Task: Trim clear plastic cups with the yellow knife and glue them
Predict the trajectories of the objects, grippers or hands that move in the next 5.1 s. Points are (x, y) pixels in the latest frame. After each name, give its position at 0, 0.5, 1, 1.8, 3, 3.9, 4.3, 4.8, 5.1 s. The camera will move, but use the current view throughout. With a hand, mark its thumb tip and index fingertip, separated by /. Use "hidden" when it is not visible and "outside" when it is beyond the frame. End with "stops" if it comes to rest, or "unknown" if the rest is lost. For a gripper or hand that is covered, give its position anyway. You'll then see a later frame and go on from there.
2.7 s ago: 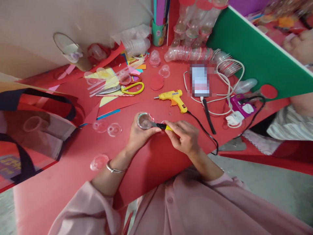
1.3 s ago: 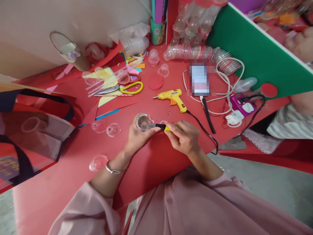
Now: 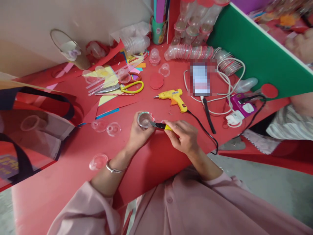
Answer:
right hand: (167, 130)/(164, 121) (167, 129)/(164, 122) (170, 127)/(167, 118) (167, 130)/(164, 121) (167, 129)/(165, 120) (167, 129)/(164, 119) (166, 129)/(164, 119) (166, 130)/(164, 117) (167, 127)/(167, 115)

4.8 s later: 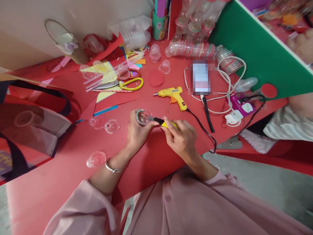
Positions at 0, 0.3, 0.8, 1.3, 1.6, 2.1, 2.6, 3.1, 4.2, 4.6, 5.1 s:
right hand: (165, 128)/(163, 115) (166, 125)/(166, 113) (164, 127)/(162, 118) (163, 127)/(162, 118) (164, 128)/(162, 118) (165, 126)/(163, 115) (165, 127)/(162, 118) (165, 127)/(162, 118) (164, 128)/(163, 112) (159, 128)/(158, 111) (159, 127)/(151, 116)

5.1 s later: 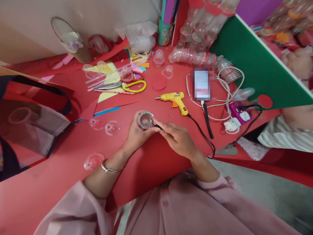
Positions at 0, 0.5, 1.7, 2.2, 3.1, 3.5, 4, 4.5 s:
left hand: (162, 129)/(149, 116) (162, 130)/(150, 119) (165, 135)/(151, 119) stops
right hand: (161, 131)/(154, 120) (164, 131)/(155, 121) (164, 134)/(156, 121) (164, 133)/(155, 123) (167, 135)/(162, 121) (166, 135)/(160, 127) stops

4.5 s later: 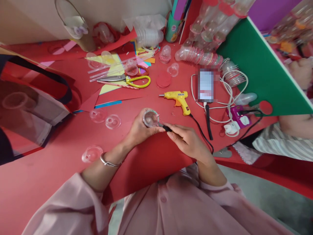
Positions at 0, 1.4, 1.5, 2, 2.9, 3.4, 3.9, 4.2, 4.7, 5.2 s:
yellow and black utility knife: (170, 129) (167, 127) (168, 127) (177, 119) (166, 125) stops
left hand: (167, 130)/(154, 117) (165, 129)/(152, 115) (166, 130)/(152, 114) (162, 124)/(152, 114) (165, 127)/(152, 111) (163, 126)/(152, 108) (162, 126)/(153, 114) stops
right hand: (168, 133)/(162, 123) (165, 129)/(159, 116) (166, 129)/(160, 116) (175, 122)/(170, 111) (167, 128)/(164, 118) (168, 128)/(165, 119) (168, 129)/(165, 120) stops

